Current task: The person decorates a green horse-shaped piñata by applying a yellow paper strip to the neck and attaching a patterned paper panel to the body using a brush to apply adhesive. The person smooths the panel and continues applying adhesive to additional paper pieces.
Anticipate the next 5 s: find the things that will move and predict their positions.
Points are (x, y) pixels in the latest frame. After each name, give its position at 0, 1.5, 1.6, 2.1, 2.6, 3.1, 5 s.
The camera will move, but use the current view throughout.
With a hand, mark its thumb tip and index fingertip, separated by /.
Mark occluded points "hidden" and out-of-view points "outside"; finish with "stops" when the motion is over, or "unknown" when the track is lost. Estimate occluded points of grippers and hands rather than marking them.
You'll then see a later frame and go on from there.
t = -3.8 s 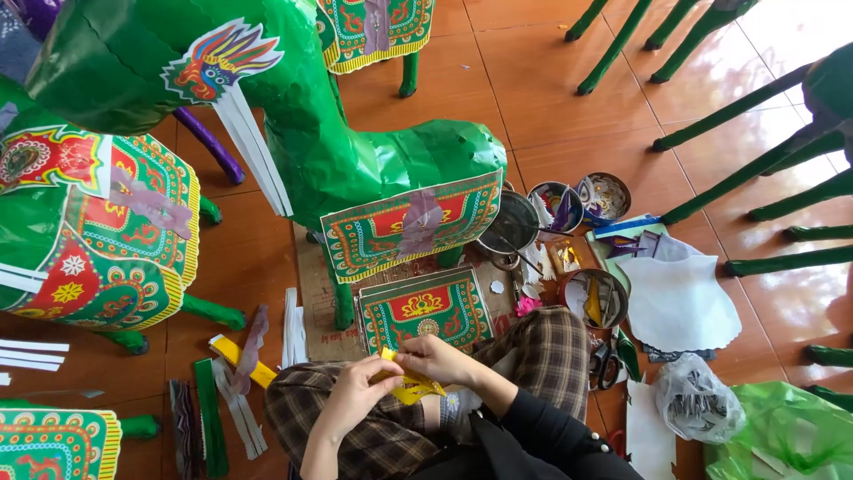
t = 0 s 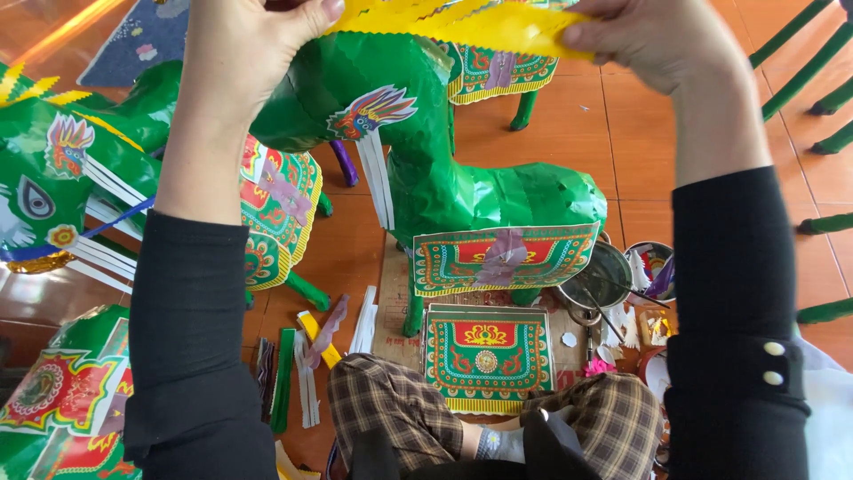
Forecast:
yellow serrated paper mane strip: (453, 24) (408, 34) (404, 32) (413, 35) (403, 30) (411, 30) hidden
right hand: (570, 40)/(567, 22) (472, 116)/(465, 110) (461, 122)/(455, 117) (448, 128)/(444, 119) (445, 136)/(443, 125) (470, 85)/(489, 30) (502, 291)/(497, 280)

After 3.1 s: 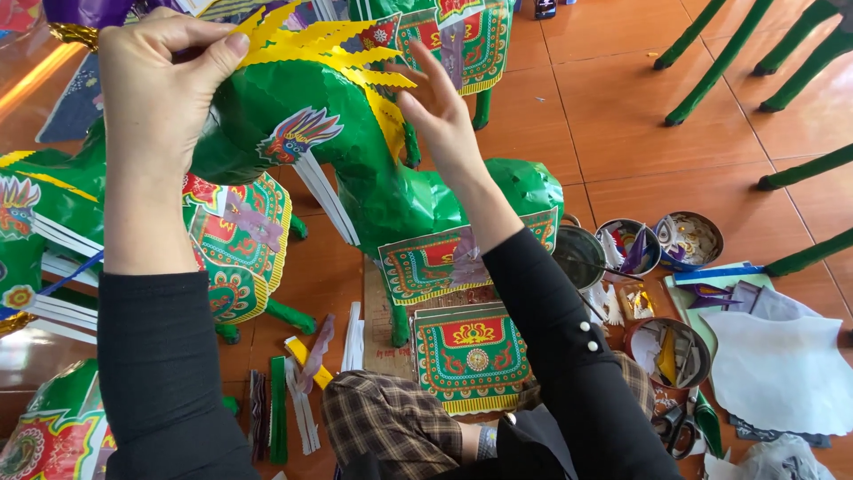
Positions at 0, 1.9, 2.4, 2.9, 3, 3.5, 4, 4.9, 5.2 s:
yellow serrated paper mane strip: (331, 56) hidden hidden (371, 165) stops
green paper horse: (403, 200) (403, 200) (403, 200) (403, 200) (403, 200) (430, 188) (475, 187) (433, 209) (450, 219)
right hand: (399, 99)/(412, 45) (473, 292)/(467, 281) (479, 327)/(473, 320) (470, 350)/(462, 345) (473, 357)/(466, 349) (461, 374)/(461, 380) (393, 240)/(411, 222) (467, 281)/(455, 271) (473, 282)/(476, 267)

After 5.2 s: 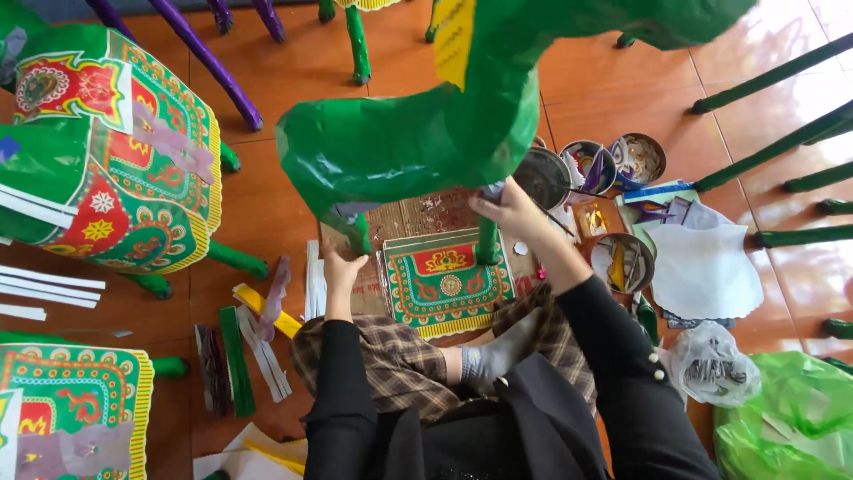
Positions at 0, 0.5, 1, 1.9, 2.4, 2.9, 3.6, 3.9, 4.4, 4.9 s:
green paper horse: (426, 140) (418, 147) (395, 156) (385, 154) (388, 149) (385, 150) (384, 154) (375, 151) (364, 150) (390, 146)
white-tipped glue brush: (557, 224) (557, 224) (545, 221) (524, 216) (552, 155) (559, 90) (705, 69) (555, 200) (525, 215) (532, 209)
left hand: (372, 256)/(332, 234) (381, 255)/(365, 245) (373, 257)/(355, 249) (365, 258)/(352, 260) (371, 259)/(355, 254) (370, 259)/(354, 253) (373, 261)/(356, 259) (373, 271)/(342, 256) (374, 276)/(338, 266) (378, 275)/(356, 264)
right hand: (470, 203)/(472, 186) (476, 179)/(477, 165) (518, 211)/(521, 192) (529, 236)/(529, 227) (545, 205)/(547, 197) (547, 170)/(542, 158) (656, 156)/(655, 142) (574, 211)/(568, 210) (524, 240)/(527, 231) (535, 248)/(528, 247)

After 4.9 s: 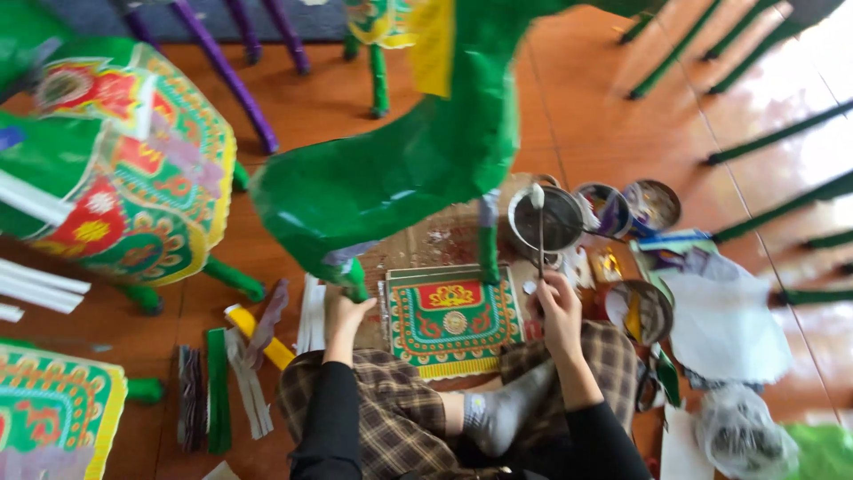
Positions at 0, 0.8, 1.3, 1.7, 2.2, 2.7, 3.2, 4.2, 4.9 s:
green paper horse: (400, 171) (415, 170) (407, 170) (401, 171) (411, 168) (406, 173) (386, 176) stops
white-tipped glue brush: (540, 237) (308, 272) (351, 273) (498, 220) (364, 271) (373, 266) (493, 218) (528, 246) (544, 241)
left hand: (377, 300)/(356, 287) (363, 299)/(350, 288) (365, 300)/(350, 289) (368, 299)/(353, 293) (366, 300)/(350, 289) (367, 300)/(354, 294) (367, 300)/(352, 290) (431, 330)/(426, 307) (443, 357)/(423, 309)
right hand: (542, 279)/(534, 279) (354, 307)/(342, 311) (391, 312)/(380, 305) (505, 264)/(501, 251) (384, 297)/(383, 291) (408, 293)/(395, 287) (501, 245)/(502, 242) (538, 285)/(539, 265) (557, 274)/(551, 269)

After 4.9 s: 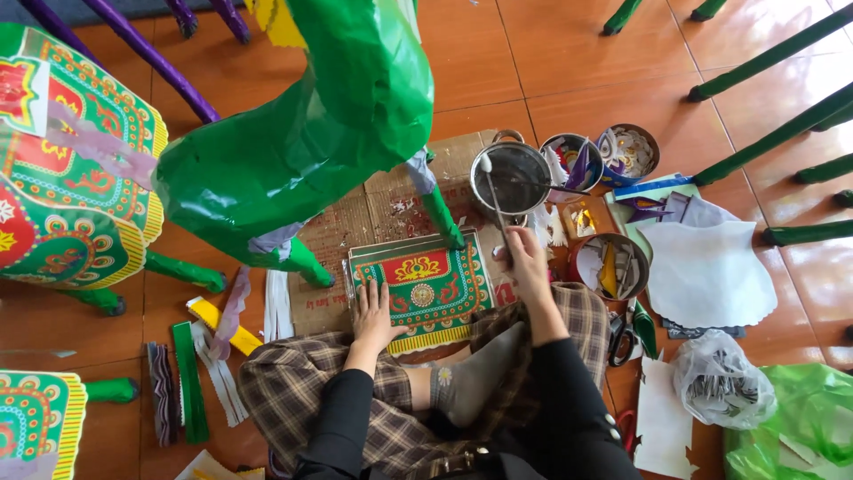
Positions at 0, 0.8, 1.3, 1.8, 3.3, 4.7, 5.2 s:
white-tipped glue brush: (496, 203) (436, 270) (455, 322) (452, 291) (518, 207) (506, 211) (506, 211)
mauve scalloped paper strip: (229, 312) (229, 312) (229, 312) (229, 312) (238, 289) (394, 300) (410, 324)
left hand: (408, 331)/(384, 284) (407, 329)/(384, 285) (406, 330)/(383, 285) (405, 330)/(382, 285) (237, 304)/(231, 304) (407, 307)/(411, 302) (408, 291)/(400, 281)
right hand: (511, 236)/(506, 232) (463, 292)/(449, 279) (482, 332)/(478, 333) (475, 311)/(466, 302) (535, 236)/(526, 215) (408, 323)/(406, 296) (414, 324)/(411, 322)

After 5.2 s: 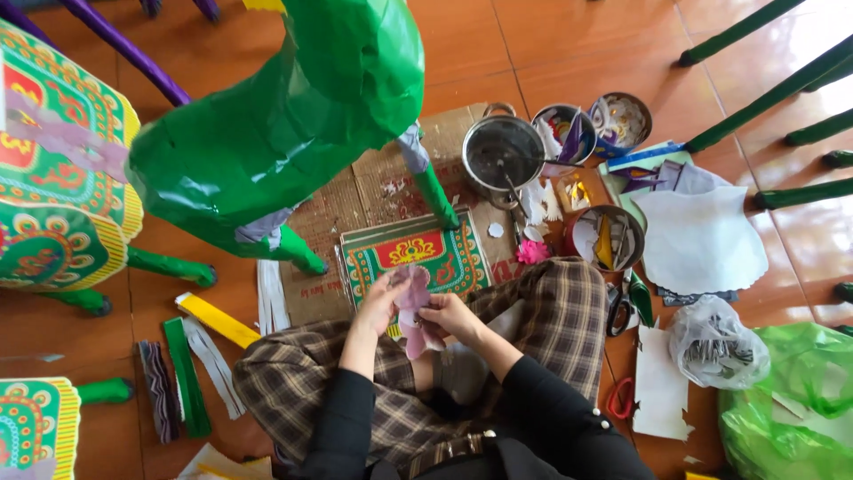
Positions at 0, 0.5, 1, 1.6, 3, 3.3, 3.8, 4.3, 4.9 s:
mauve scalloped paper strip: (414, 311) (407, 280) (406, 270) stops
left hand: (411, 278)/(401, 268) (395, 256)/(392, 253) (411, 255)/(410, 234) (422, 275)/(413, 237) (362, 283)/(330, 271) (368, 268)/(351, 268) (374, 266)/(364, 270) (358, 267)/(356, 272) (363, 276)/(341, 262)
right hand: (418, 311)/(416, 309) (416, 292)/(416, 295) (418, 276)/(417, 280) (412, 281)/(409, 280) (412, 309)/(408, 299) (410, 313)/(413, 303) (391, 319)/(391, 306) (400, 305)/(407, 302) (408, 286)/(413, 282)

